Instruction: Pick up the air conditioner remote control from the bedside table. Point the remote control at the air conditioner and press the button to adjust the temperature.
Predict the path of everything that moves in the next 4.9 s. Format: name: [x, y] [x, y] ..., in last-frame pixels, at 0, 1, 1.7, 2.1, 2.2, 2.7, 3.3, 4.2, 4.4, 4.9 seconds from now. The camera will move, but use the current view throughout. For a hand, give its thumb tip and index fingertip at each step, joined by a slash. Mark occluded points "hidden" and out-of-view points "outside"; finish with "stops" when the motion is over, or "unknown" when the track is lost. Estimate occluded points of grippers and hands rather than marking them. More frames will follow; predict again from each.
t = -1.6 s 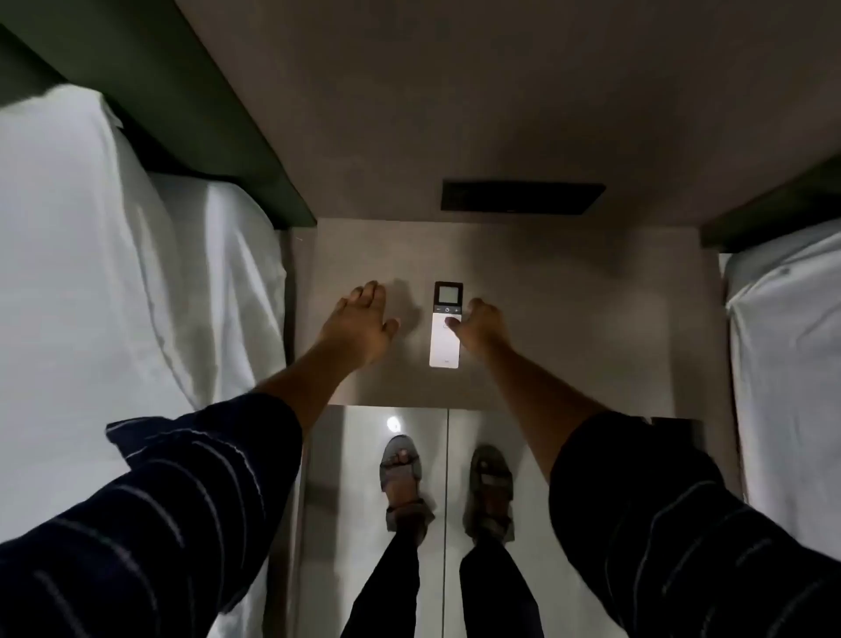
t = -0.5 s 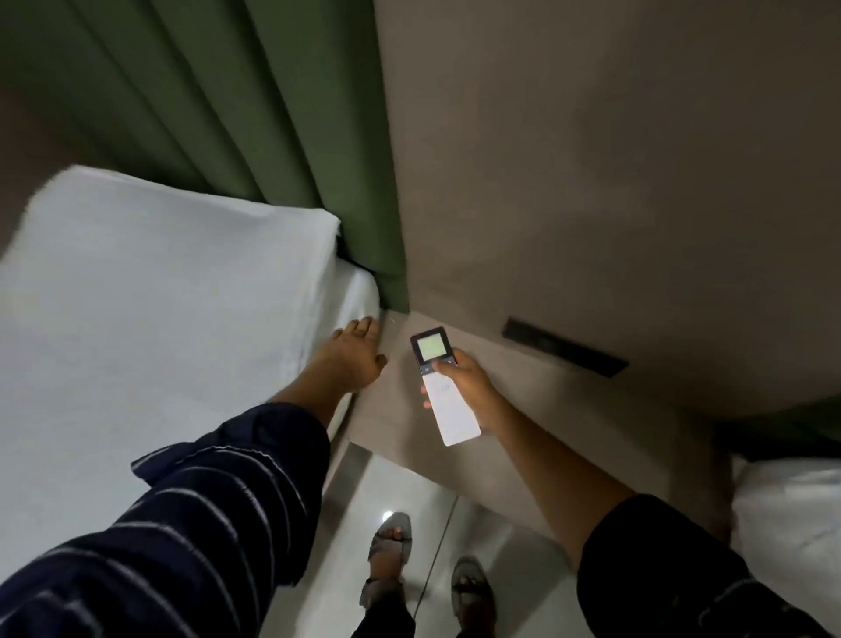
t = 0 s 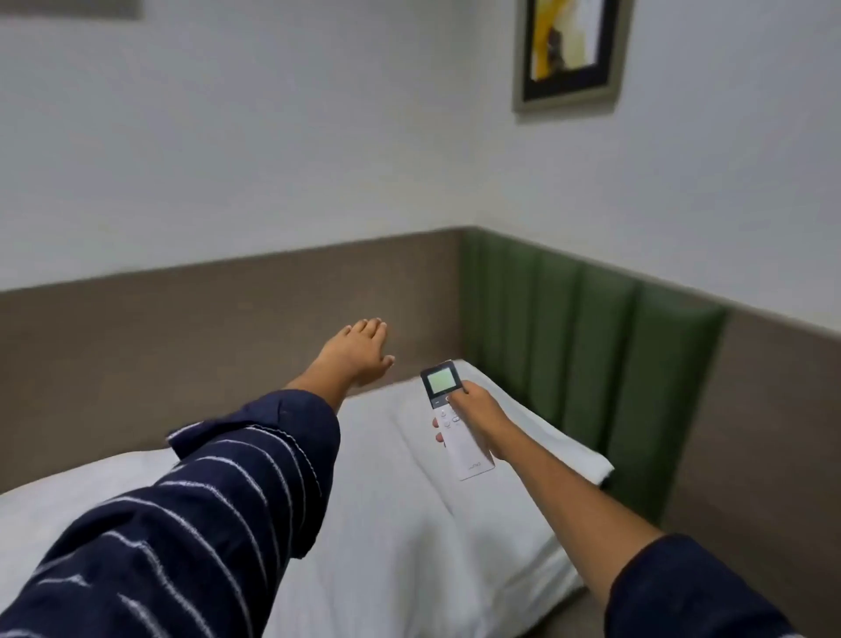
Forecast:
white air conditioner remote: [457, 420] outside outside outside outside outside outside outside outside outside
left hand: [392, 353]/[383, 316] outside outside outside outside outside outside outside outside outside
right hand: [452, 401]/[442, 399] outside outside outside outside outside outside outside outside outside

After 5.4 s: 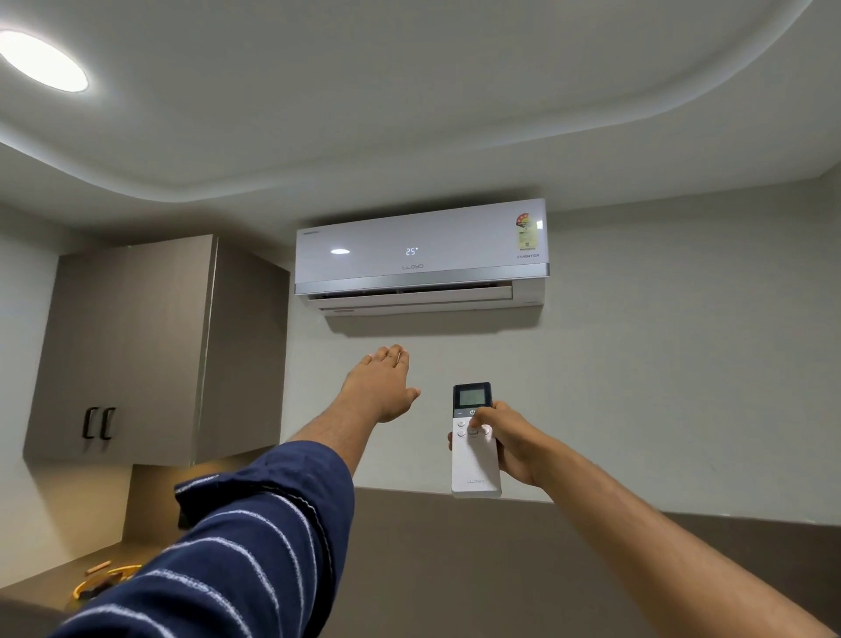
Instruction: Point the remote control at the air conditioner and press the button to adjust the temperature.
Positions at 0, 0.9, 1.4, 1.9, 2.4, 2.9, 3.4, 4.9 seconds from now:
white air conditioner remote: [474, 438] [473, 421] [466, 412] [470, 409] [465, 412] [470, 414] stops
right hand: [474, 431]/[467, 416] [469, 413]/[460, 399] [458, 407]/[450, 387] [464, 403]/[459, 386] [458, 406]/[454, 390] stops

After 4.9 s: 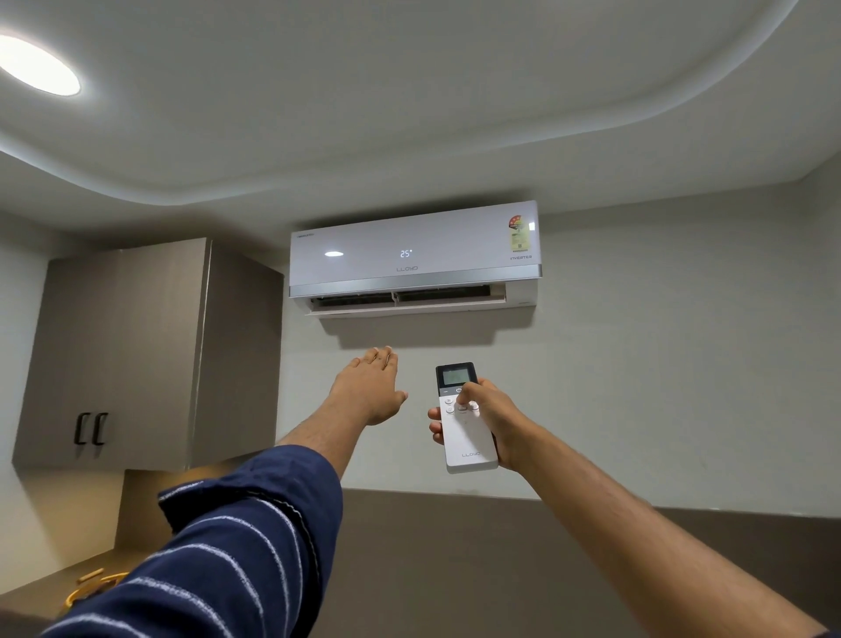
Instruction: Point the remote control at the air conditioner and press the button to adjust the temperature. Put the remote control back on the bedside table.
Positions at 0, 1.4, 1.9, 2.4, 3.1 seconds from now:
white air conditioner remote: [465, 416] outside hidden hidden hidden
left hand: [403, 387]/[392, 345] outside outside unknown
right hand: [457, 409]/[450, 389] outside unknown

